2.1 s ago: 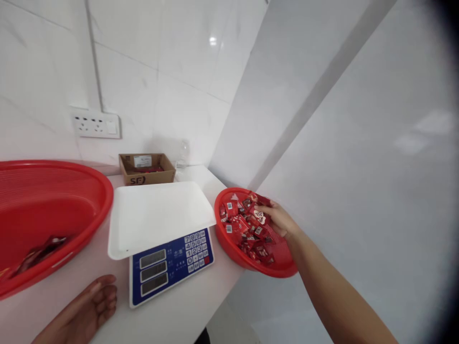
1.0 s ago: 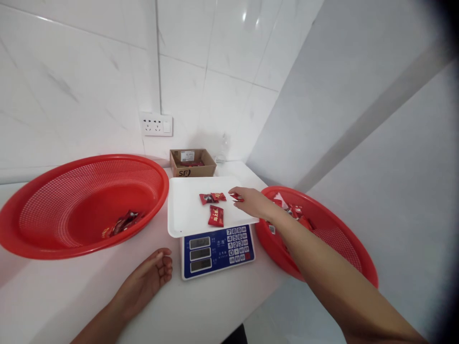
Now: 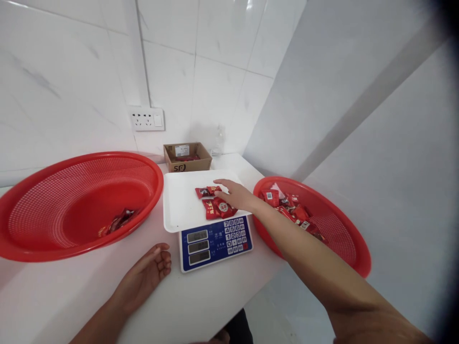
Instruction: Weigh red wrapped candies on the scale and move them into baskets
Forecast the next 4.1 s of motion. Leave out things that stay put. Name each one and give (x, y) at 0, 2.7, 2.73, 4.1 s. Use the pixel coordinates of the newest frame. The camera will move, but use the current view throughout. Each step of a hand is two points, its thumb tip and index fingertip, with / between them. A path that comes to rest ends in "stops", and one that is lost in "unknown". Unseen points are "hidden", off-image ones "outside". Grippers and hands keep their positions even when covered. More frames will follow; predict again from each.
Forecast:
small red wrapped candy: hidden (313, 223) (314, 222) (257, 228)
right hand: (215, 193)/(211, 183) (307, 225)/(307, 224) (307, 225)/(307, 224) (247, 227)/(245, 227)

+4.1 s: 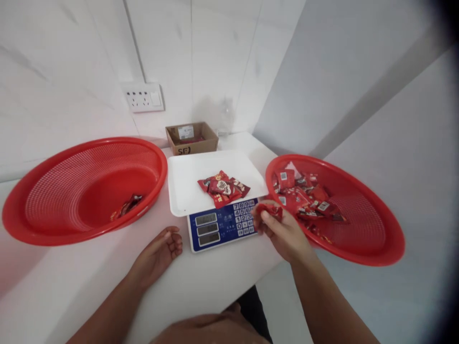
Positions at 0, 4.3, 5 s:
red perforated plastic basket: (90, 189) (49, 200) (61, 203)
left hand: (171, 234)/(177, 232) outside (124, 232)/(132, 216)

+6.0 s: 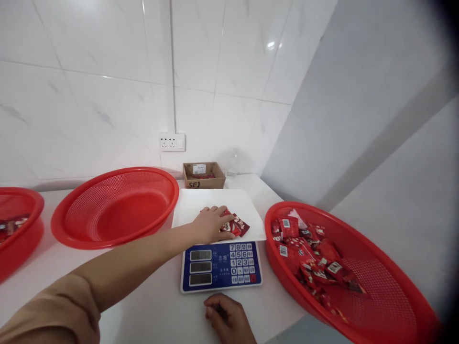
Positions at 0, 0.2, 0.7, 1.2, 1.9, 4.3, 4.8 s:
bunch of red snack packets: (235, 226) (232, 221) (232, 221) (232, 221) (246, 221) (147, 216) (147, 216)
dark red wrapped candy: (220, 218) (224, 218) (179, 186) (129, 210) (129, 210) hidden hidden
left hand: (237, 238)/(236, 219) (231, 224)/(228, 212) (188, 189)/(185, 183) (192, 214)/(191, 194) (249, 228)/(245, 218) unknown
right hand: (207, 307)/(203, 308) (207, 308)/(203, 307) (208, 309)/(203, 308) (208, 308)/(203, 309) (205, 308)/(202, 306) (307, 288)/(285, 251) (311, 257)/(309, 247)

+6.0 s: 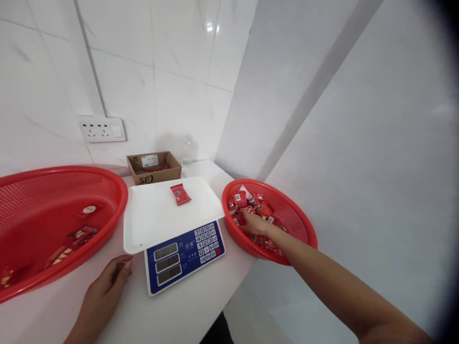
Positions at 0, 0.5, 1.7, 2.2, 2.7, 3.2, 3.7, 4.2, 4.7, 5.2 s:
red packet with yellow lettering: (240, 219) (224, 188) (194, 215) (194, 215) (194, 215) (194, 215) (178, 216) (174, 216) stops
handful of small red candies: hidden hidden hidden (268, 219) (256, 193) (206, 202) (197, 212) (196, 214) stops
small red and white candy: hidden hidden hidden hidden hidden (213, 193) (200, 201) (203, 204) (203, 193) (189, 188)
left hand: (132, 263)/(131, 259) (133, 264)/(132, 260) (134, 263)/(135, 262) (137, 265)/(135, 262) (136, 265)/(135, 264) stops
right hand: (240, 229)/(240, 216) (228, 195)/(226, 189) unknown

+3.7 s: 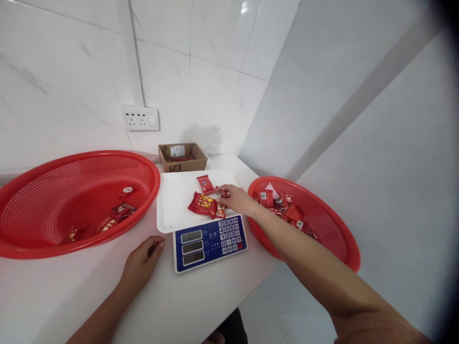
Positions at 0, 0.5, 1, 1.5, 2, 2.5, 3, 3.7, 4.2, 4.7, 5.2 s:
red packet with grey label: (206, 183) (206, 183) (206, 183) (207, 184) (224, 177) (177, 278) (174, 268) (173, 262) (152, 247) (155, 248) (156, 247)
small red and white candy: (224, 193) (226, 196) (228, 185) (214, 179) (232, 172) (197, 290) (226, 201) (226, 205) (236, 207) stops
small red wrapped candy: hidden hidden hidden hidden hidden hidden hidden hidden hidden (290, 227) (228, 195)
left hand: (164, 243)/(165, 243) (164, 243)/(165, 243) (164, 244)/(165, 244) (163, 244)/(165, 244) (164, 243)/(165, 244) (179, 283)/(181, 271) (176, 269)/(176, 264) (175, 262)/(175, 259) (152, 242)/(152, 236) (156, 240)/(156, 236) (157, 241)/(157, 234)
right hand: (220, 198)/(219, 192) (227, 198)/(217, 193) (219, 188)/(216, 185) (205, 185)/(210, 183) (226, 178)/(230, 177) (192, 288)/(188, 284) (220, 204)/(225, 191) (220, 204)/(216, 195) unknown

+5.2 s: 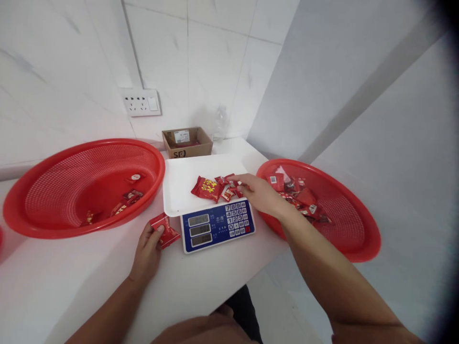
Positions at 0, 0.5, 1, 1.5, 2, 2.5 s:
red packet with grey label: (165, 230) (166, 230) (217, 280) (305, 233) (301, 218) (301, 218)
left hand: (164, 224)/(165, 218) (164, 224)/(165, 219) (214, 291)/(217, 278) (214, 287)/(218, 276) (214, 206)/(217, 201) (247, 195)/(246, 183)
right hand: (241, 186)/(226, 179) (244, 188)/(233, 176) (219, 292)/(211, 271) (301, 233)/(298, 222) (234, 263)/(227, 262) (230, 261)/(223, 262)

